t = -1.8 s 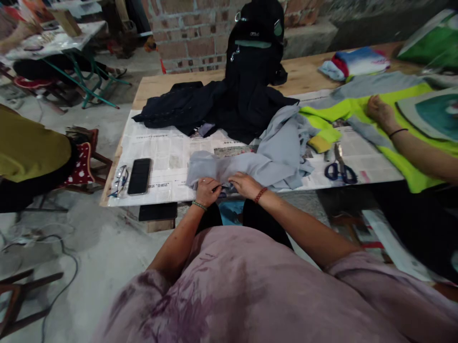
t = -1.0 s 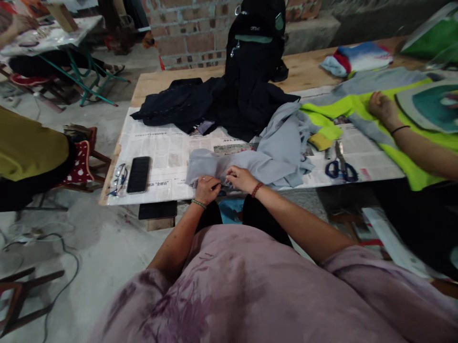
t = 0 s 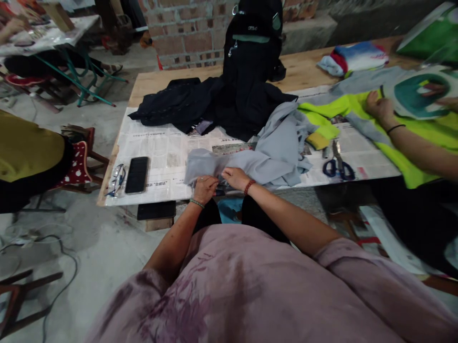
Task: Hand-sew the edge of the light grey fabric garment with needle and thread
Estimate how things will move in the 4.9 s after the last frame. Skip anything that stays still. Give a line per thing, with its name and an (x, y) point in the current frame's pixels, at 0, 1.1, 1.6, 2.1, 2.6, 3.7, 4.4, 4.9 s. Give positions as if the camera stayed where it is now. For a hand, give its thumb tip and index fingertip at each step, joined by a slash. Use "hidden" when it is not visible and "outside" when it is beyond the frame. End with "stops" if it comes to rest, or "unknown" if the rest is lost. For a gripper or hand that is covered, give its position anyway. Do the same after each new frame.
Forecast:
right hand: (222, 174)/(222, 179) (220, 178)/(221, 184) (227, 180)/(225, 178) (220, 181)/(219, 182) (219, 181)/(219, 182) (216, 178)/(215, 182) (210, 170)/(208, 170) (216, 164)/(210, 164)

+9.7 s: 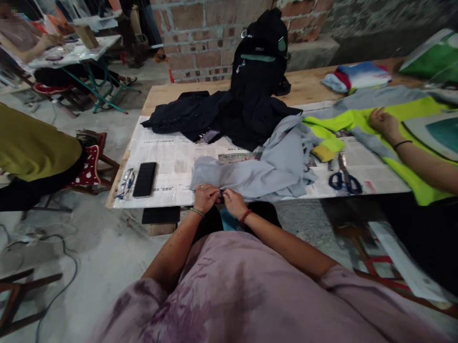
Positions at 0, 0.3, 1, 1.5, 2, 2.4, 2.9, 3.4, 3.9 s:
right hand: (224, 194)/(221, 198) (224, 194)/(221, 198) (224, 194)/(222, 197) (220, 198)/(220, 202) (222, 194)/(220, 197) (225, 200)/(225, 204) (219, 185)/(217, 187) (222, 182)/(221, 185) (230, 170)/(229, 173)

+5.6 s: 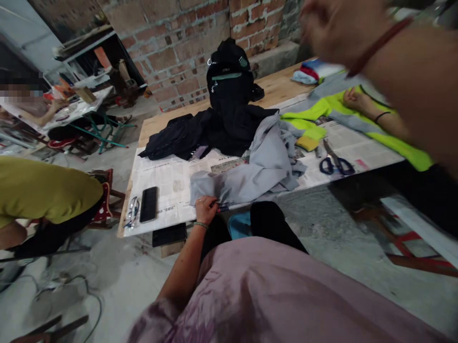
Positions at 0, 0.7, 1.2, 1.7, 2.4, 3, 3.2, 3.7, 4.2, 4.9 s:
left hand: (214, 203)/(217, 201) (209, 197)/(211, 197) (212, 209)/(214, 204) (222, 207)/(225, 206) (222, 208)/(224, 207) (221, 207)/(223, 207) (221, 207)/(223, 207) (220, 206)/(222, 204) stops
right hand: (304, 36)/(285, 62) (259, 171)/(258, 174) (260, 170)/(259, 173) (258, 170)/(257, 172) (233, 200)/(228, 202) (231, 202)/(223, 203) (227, 201)/(218, 196) (222, 195)/(223, 199) (222, 195)/(223, 201) (222, 201)/(224, 206)

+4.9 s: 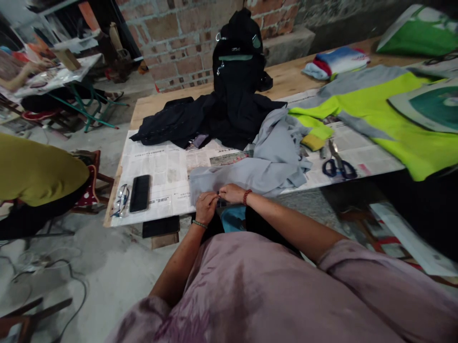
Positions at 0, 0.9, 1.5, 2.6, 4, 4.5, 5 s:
right hand: (220, 195)/(222, 201) (220, 198)/(219, 197) (219, 196)/(215, 196) (222, 197)/(217, 196) (220, 196)/(216, 196) (218, 193)/(214, 195) (218, 187)/(218, 188)

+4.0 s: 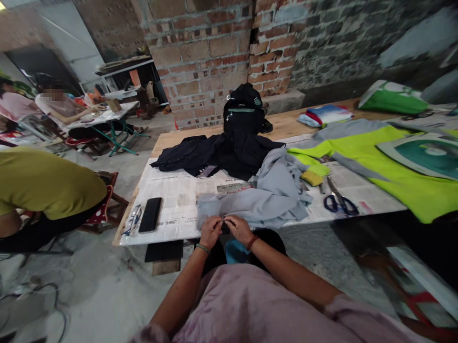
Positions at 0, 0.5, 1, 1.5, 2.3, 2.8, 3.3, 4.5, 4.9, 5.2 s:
right hand: (226, 222)/(222, 222) (224, 218)/(221, 220) (225, 212)/(225, 214) (236, 193)/(239, 193) (282, 138)/(273, 136) unknown

